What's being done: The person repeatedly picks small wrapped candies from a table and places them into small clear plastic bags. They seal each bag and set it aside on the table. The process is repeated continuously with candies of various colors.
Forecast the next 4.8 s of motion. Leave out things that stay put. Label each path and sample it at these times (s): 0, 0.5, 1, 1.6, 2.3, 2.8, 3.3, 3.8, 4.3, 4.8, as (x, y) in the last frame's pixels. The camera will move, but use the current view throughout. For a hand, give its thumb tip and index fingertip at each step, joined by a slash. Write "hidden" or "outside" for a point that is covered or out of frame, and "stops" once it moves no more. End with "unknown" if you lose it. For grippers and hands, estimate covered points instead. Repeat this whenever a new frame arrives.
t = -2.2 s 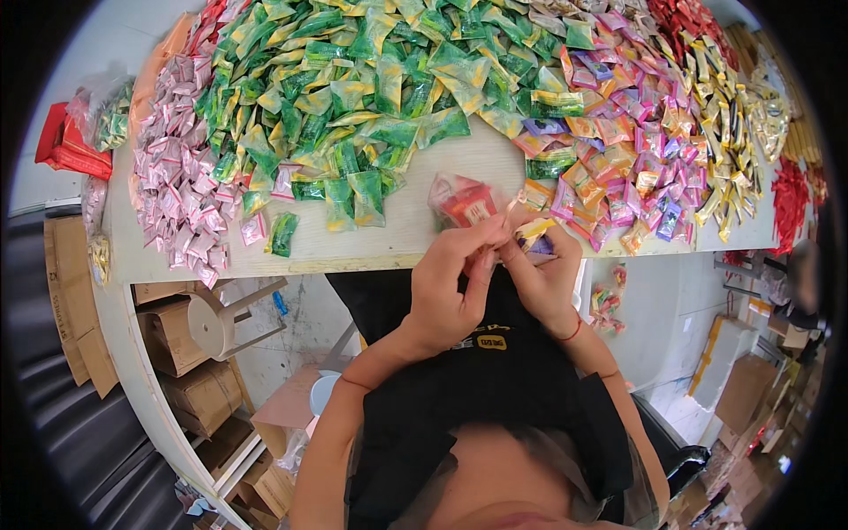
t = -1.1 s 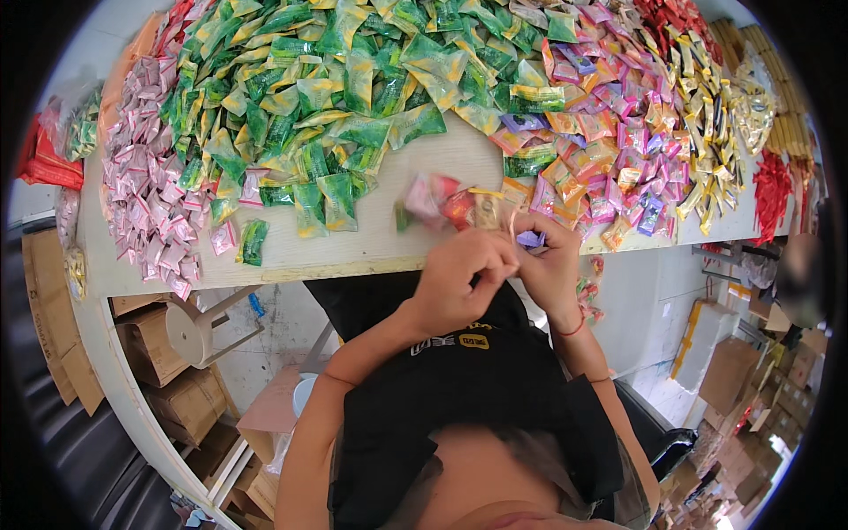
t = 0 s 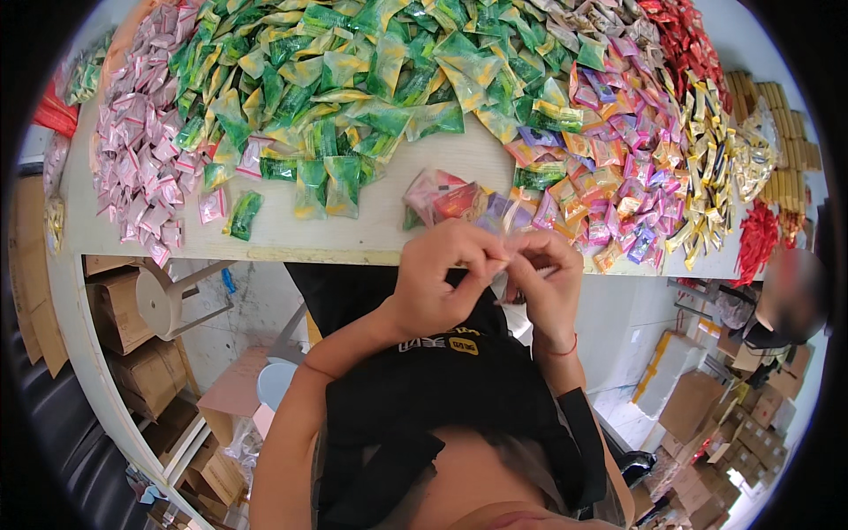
sheer drawstring candy bag: (457, 205) (472, 211) (455, 190) (457, 181) (443, 210) (472, 214) (457, 201) (478, 192) (476, 194) (474, 237)
handful of assorted wrapped candies: hidden (516, 218) (492, 213) (518, 223) hidden hidden hidden hidden hidden hidden
left hand: (495, 261)/(481, 269) (507, 279)/(487, 291) (448, 214)/(418, 216) (485, 231)/(462, 243) (505, 258)/(487, 277) (516, 285)/(488, 296) (488, 263)/(456, 271) (467, 238)/(441, 223) (437, 230)/(427, 231) (374, 198)/(381, 229)
right hand: (505, 256)/(510, 251) (490, 217)/(526, 202) (496, 212)/(520, 183) (500, 236)/(517, 209) (491, 247)/(513, 246) (498, 225)/(516, 217) (489, 241)/(510, 243) (491, 215)/(528, 239) (512, 248)/(525, 240) (604, 254)/(589, 254)

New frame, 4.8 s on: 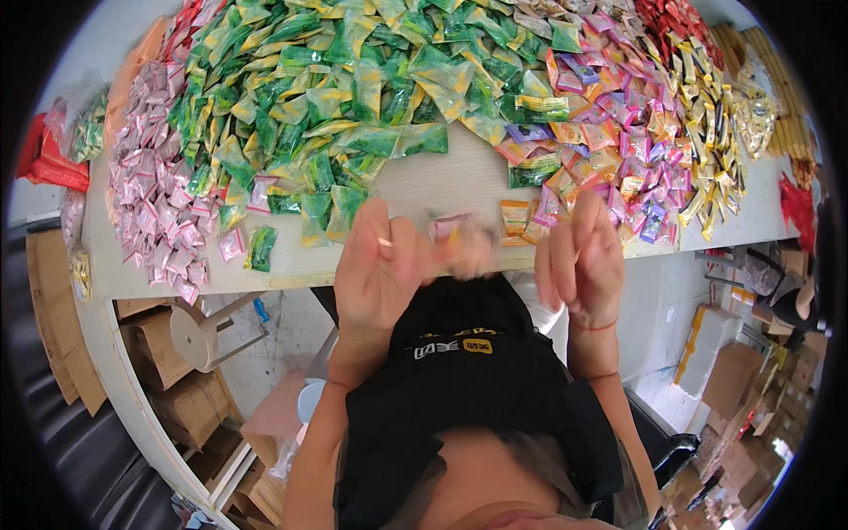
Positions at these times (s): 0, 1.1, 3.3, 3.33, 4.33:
sheer drawstring candy bag: hidden hidden (228, 328) (229, 323) (244, 263)
green wrapped candy: (260, 248) (260, 248) (236, 255) (233, 255) outside
left hand: (365, 224)/(378, 250) (116, 182)/(116, 195) (229, 346)/(223, 350) (231, 341)/(225, 344) (266, 255)/(261, 257)
right hand: (597, 243)/(585, 244) (578, 254)/(576, 239) (243, 251)/(229, 241) (240, 250)/(225, 239) outside

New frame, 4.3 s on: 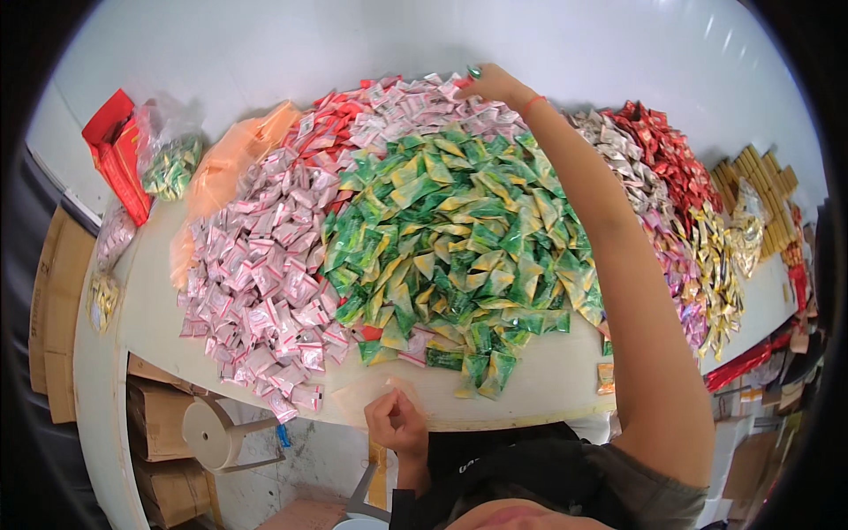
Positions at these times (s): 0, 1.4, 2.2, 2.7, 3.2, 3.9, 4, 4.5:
sheer drawstring candy bag: (374, 396) (561, 369) (561, 356) (566, 357) (578, 368) (583, 366) (585, 381) (567, 369)
green wrapped candy: (473, 73) (563, 414) (569, 390) (569, 385) (565, 387) (549, 379) (546, 377) (532, 370)
left hand: (400, 394)/(397, 395) (550, 382)/(545, 373) (572, 393)/(568, 390) (579, 391)/(579, 390) (586, 398)/(584, 394) (587, 401)/(584, 397) (600, 416)/(599, 411) (545, 383)/(540, 384)
right hand: (455, 95)/(470, 91) (568, 402)/(592, 389) (595, 411)/(583, 361) (589, 390)/(589, 350) (582, 398)/(607, 347) (592, 398)/(595, 371) (592, 393)/(595, 369) (600, 395)/(603, 373)

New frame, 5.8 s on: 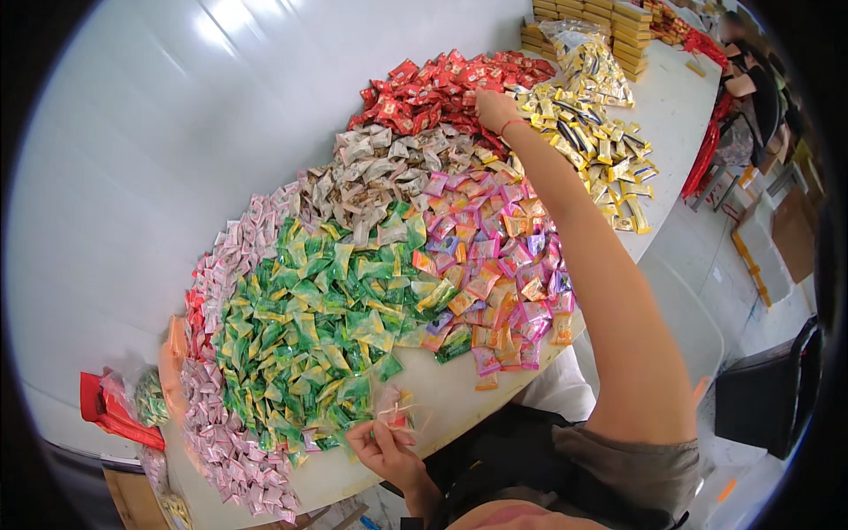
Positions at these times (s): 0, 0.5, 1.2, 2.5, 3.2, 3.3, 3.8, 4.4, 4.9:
sheer drawstring candy bag: (394, 412) (405, 405) (416, 394) (431, 405) (432, 394) (427, 385) (407, 376) (411, 369) (405, 369)
handful of assorted wrapped candies: hidden (579, 140) (489, 316) (467, 407) (468, 406) (458, 402) (430, 395) (457, 378) (454, 363)
left hand: (376, 423)/(376, 427) (384, 413)/(383, 415) (403, 398)/(400, 399) (458, 419)/(449, 429) (467, 420)/(456, 412) (456, 412)/(443, 404) (413, 401)/(406, 398) (415, 410)/(401, 413) (436, 381)/(431, 378)
right hand: (481, 110)/(484, 101) (578, 132)/(571, 127) (526, 323)/(517, 305) (457, 415)/(442, 398) (467, 358)/(450, 381) (469, 357)/(443, 380) (435, 398)/(425, 372) (468, 381)/(456, 355) (456, 366)/(450, 347)

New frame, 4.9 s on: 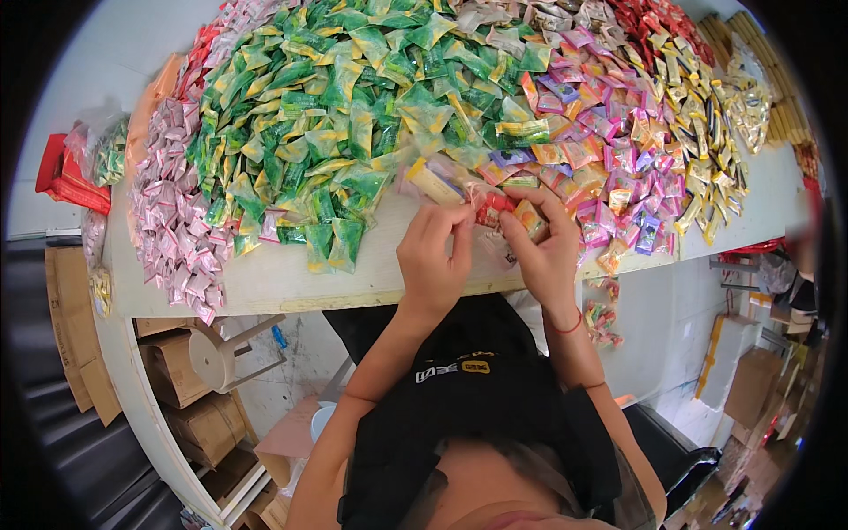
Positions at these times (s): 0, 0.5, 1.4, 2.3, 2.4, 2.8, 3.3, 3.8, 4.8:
sheer drawstring candy bag: (444, 188) (457, 229) (438, 227) (468, 226) (476, 234) (476, 244) (480, 236) (431, 233) (426, 251)
handful of assorted wrapped candies: (506, 215) (491, 217) (485, 250) hidden hidden hidden hidden hidden hidden
left hand: (473, 223)/(471, 216) (501, 259)/(495, 258) (472, 259)/(465, 257) (494, 279)/(491, 276) (500, 287)/(496, 282) (464, 280)/(463, 272) (470, 272)/(465, 267) (408, 254)/(409, 246) (326, 252)/(334, 239)
right hand: (508, 220)/(512, 195) (524, 225)/(524, 197) (485, 254)/(488, 230) (489, 260)/(504, 244) (494, 253)/(514, 244) (484, 267)/(500, 215) (476, 239)/(486, 212) (460, 281)/(458, 246) (528, 248)/(525, 247)

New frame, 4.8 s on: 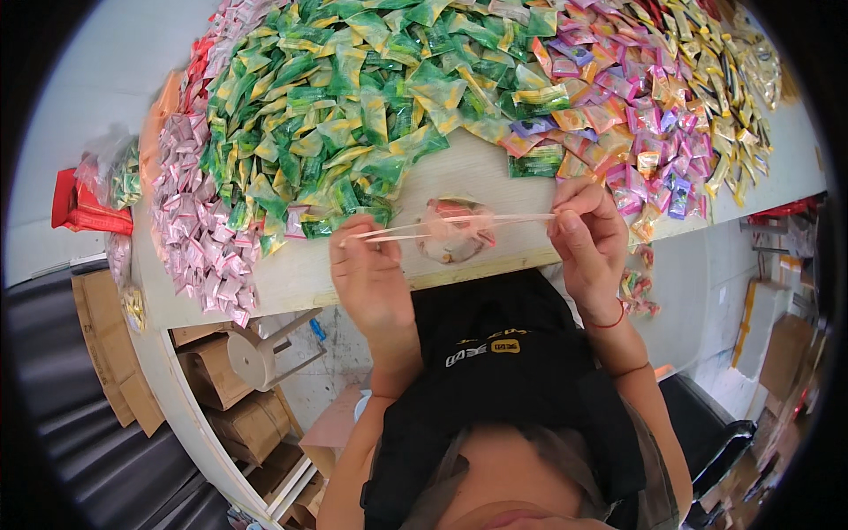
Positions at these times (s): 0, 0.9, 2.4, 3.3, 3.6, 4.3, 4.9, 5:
sheer drawstring candy bag: (454, 229) (577, 305) hidden hidden hidden hidden hidden hidden
sheer drawstring candy bag: hidden hidden hidden hidden hidden (425, 137) (459, 236) (465, 239)
stack of peach drawstring bags: hidden hidden (167, 216) (268, 4) outside outside stops
left hand: (351, 241)/(359, 226) (491, 285)/(500, 283) (160, 202)/(164, 210) (247, 15)/(258, 10) outside (397, 116)/(419, 131) (442, 256)/(423, 231) (460, 269)/(446, 240)
right hand: (559, 217)/(556, 218) (665, 330)/(670, 322) (613, 213)/(625, 190) (611, 226)/(625, 205) (641, 229)/(654, 208) (456, 168)/(443, 148) (496, 255)/(472, 216) (501, 272)/(479, 236)

